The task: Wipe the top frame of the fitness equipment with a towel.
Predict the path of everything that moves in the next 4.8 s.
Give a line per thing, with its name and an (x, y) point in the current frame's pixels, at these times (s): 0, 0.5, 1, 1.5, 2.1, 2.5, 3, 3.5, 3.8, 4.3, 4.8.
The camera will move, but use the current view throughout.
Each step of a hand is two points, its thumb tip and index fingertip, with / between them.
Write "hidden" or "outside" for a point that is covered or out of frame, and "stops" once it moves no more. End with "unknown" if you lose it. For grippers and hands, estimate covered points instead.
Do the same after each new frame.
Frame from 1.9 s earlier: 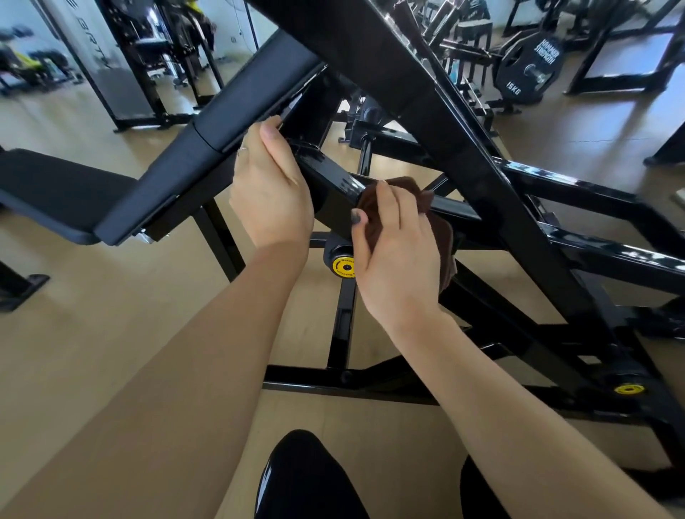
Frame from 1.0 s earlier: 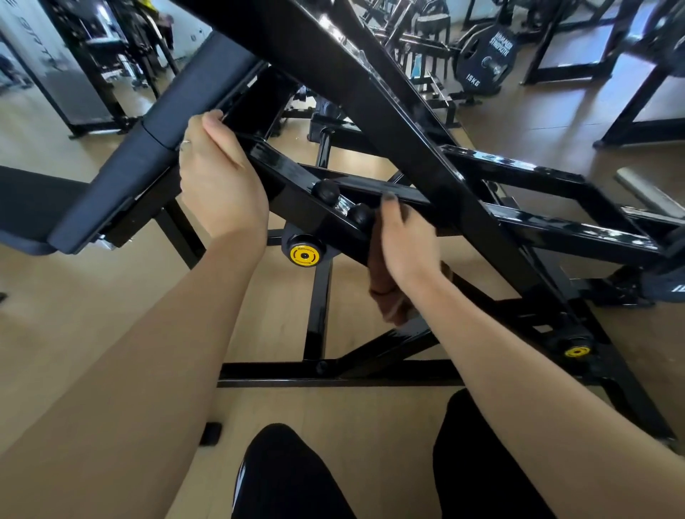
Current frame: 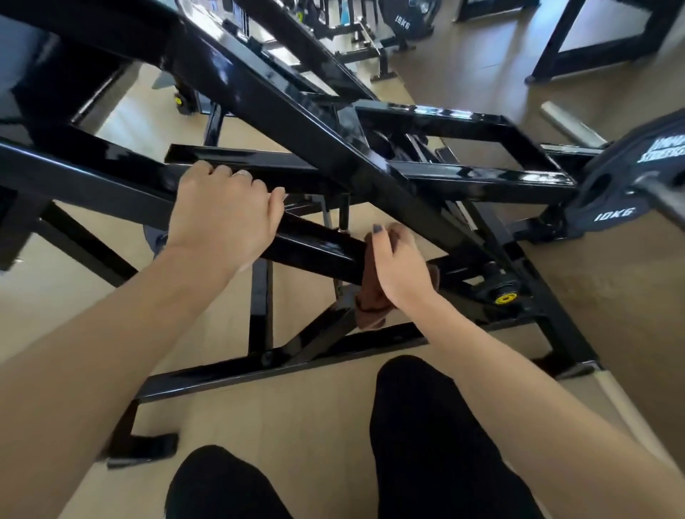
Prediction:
brown towel: (377, 284) (339, 272) (450, 304) (406, 292) (433, 306) (383, 299) (345, 380) (334, 360) (348, 333) (362, 327) (326, 342)
left hand: (273, 187)/(234, 213) (290, 194)/(239, 218) (392, 246)/(354, 242) (379, 235)/(345, 246) (382, 237)/(350, 242) (353, 287)/(356, 269) (370, 395)/(359, 356) (316, 374)/(323, 360) (339, 318)/(337, 288) (354, 287)/(355, 275) (316, 305)/(326, 315)
right hand: (377, 226)/(377, 234) (315, 200)/(308, 225) (452, 258)/(442, 268) (413, 245)/(395, 261) (451, 267)/(439, 271) (398, 256)/(387, 270) (337, 315)/(333, 329) (334, 335)/(334, 329) (352, 312)/(355, 312) (368, 300)/(353, 311) (364, 304)/(372, 299)

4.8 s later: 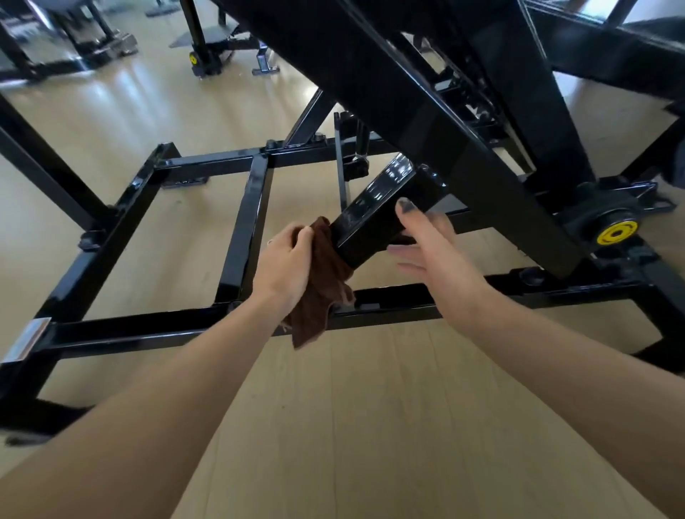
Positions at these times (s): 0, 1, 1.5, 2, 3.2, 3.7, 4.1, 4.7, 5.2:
brown towel: (319, 282) (368, 250) (302, 301) (294, 309) (273, 316) (280, 317) (267, 314) (283, 289) (389, 342)
left hand: (309, 225)/(324, 241) (355, 172)/(372, 185) (296, 241)/(308, 258) (280, 257)/(295, 273) (269, 267)/(273, 277) (267, 284)/(267, 288) (270, 256)/(268, 275) (276, 236)/(275, 255) (368, 262)/(382, 277)
right hand: (389, 195)/(398, 209) (374, 184)/(379, 184) (376, 182)/(391, 187) (377, 178)/(381, 186) (292, 247)/(327, 259) (292, 238)/(325, 250) (291, 231)/(321, 250) (298, 309)/(293, 296) (375, 286)/(378, 265)

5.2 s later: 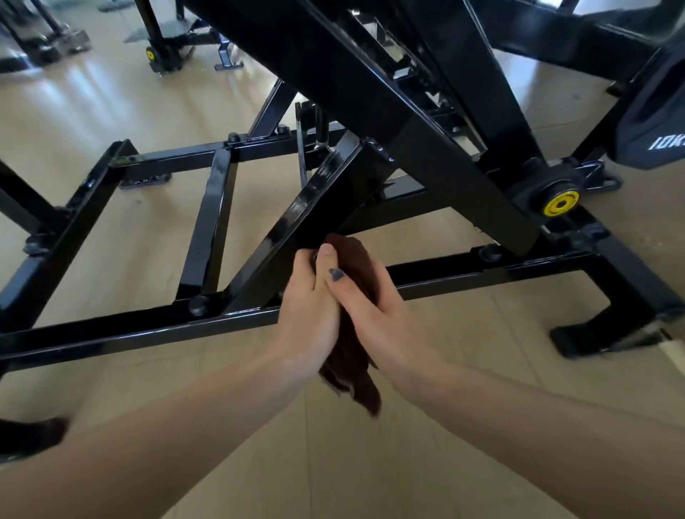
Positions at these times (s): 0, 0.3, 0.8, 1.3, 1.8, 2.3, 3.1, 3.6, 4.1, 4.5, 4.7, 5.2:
brown towel: (349, 321) (399, 304) (405, 261) (319, 286) (349, 280) (445, 283) (382, 289) (333, 300) (432, 292) (363, 272) (382, 238) (359, 273)
left hand: (324, 243)/(341, 258) (325, 246)/(333, 244) (329, 233)/(301, 218) (327, 228)/(294, 219) (327, 228)/(293, 217) (325, 230)/(296, 216) (323, 228)/(293, 216) (329, 227)/(295, 217) stops
right hand: (330, 265)/(334, 244) (393, 262)/(394, 255) (388, 274)/(399, 249) (319, 314)/(313, 282) (340, 308)/(340, 270) (435, 291)/(443, 250) (382, 307)/(376, 262) (327, 326)/(322, 274) (425, 276)/(434, 243) (353, 230)/(349, 195) (389, 222)/(395, 175) (334, 233)/(331, 207)

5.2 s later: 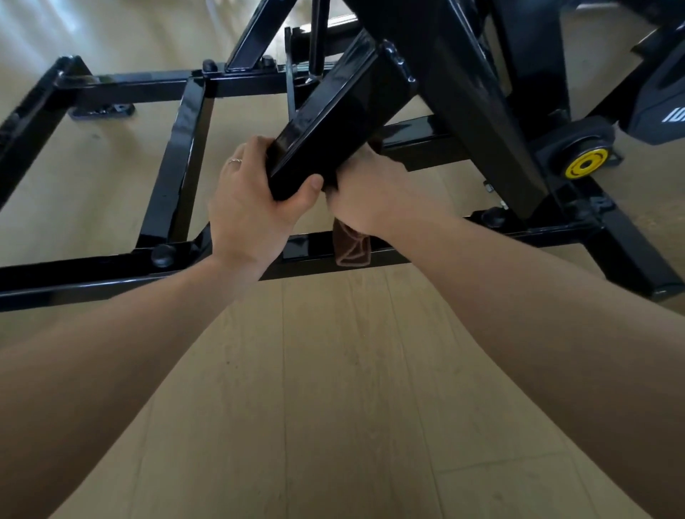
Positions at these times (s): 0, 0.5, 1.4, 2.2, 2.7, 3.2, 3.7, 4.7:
brown towel: (351, 230) (364, 219) (140, 311) (125, 270) (80, 277) (93, 275) outside outside
left hand: (323, 167)/(280, 156) (318, 175)/(283, 157) (111, 228)/(183, 268) (148, 247)/(150, 229) (90, 261)/(88, 249) (144, 261)/(144, 245) outside outside
right hand: (326, 181)/(324, 150) (334, 188)/(337, 147) (107, 314)/(116, 226) (188, 268)/(145, 195) (207, 285)/(203, 244) (190, 291)/(201, 254) (83, 336)/(63, 256) (66, 300)/(69, 270)

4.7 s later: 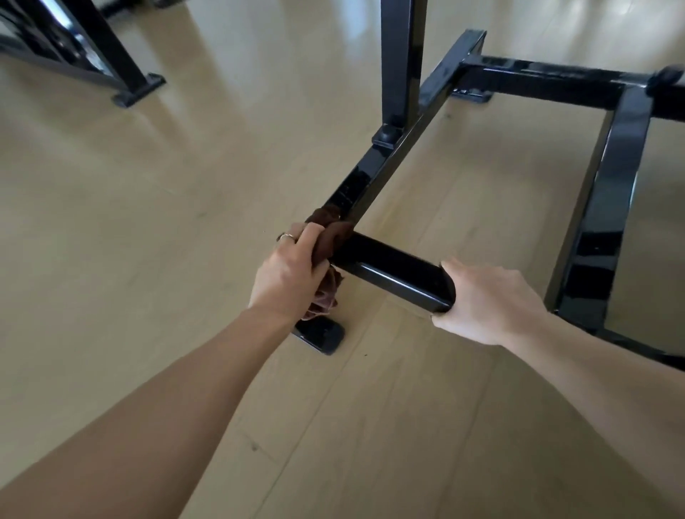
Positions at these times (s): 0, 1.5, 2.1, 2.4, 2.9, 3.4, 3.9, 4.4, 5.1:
brown towel: (324, 259) (291, 295) (371, 179) (362, 182) (374, 185) (354, 197) (413, 280) (522, 336) (552, 273)
left hand: (320, 256)/(326, 235) (297, 255)/(293, 246) (393, 158)/(376, 130) (393, 201)/(380, 196) (385, 170)/(361, 156) (364, 193)/(340, 181) (457, 275)/(431, 268) (610, 310)/(603, 301) (481, 262)/(479, 268)
right hand: (438, 311)/(455, 285) (433, 314)/(453, 288) (430, 307)/(450, 282) (430, 311)/(450, 285) (432, 307)/(454, 285) (436, 312)/(450, 283) (596, 227)/(579, 259) (638, 300)/(598, 272) (565, 255)/(599, 242)

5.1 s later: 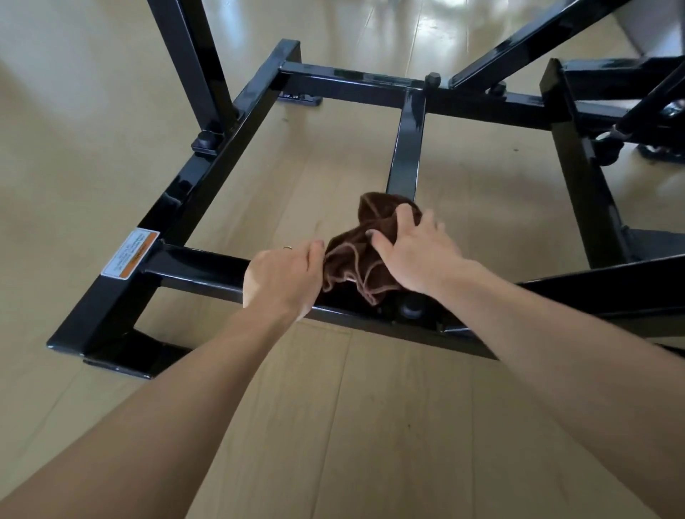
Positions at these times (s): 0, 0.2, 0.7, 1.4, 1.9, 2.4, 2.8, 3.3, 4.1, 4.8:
brown towel: (369, 248) (380, 202) (379, 250) (382, 246) (392, 162) (381, 245) (378, 227) (341, 284) outside hidden
left hand: (308, 251)/(311, 257) (301, 257)/(306, 262) (303, 254)/(304, 274) (312, 250)/(307, 282) (311, 255)/(301, 284) (311, 251)/(305, 281) (303, 250)/(301, 278) (302, 266)/(307, 265) outside unknown
right hand: (372, 231)/(399, 215) (373, 190)/(404, 173) (365, 249)/(394, 233) (367, 245)/(397, 230) (381, 156)/(417, 131) (363, 256)/(394, 237) (366, 232)/(392, 211) (336, 317)/(353, 288) outside unknown

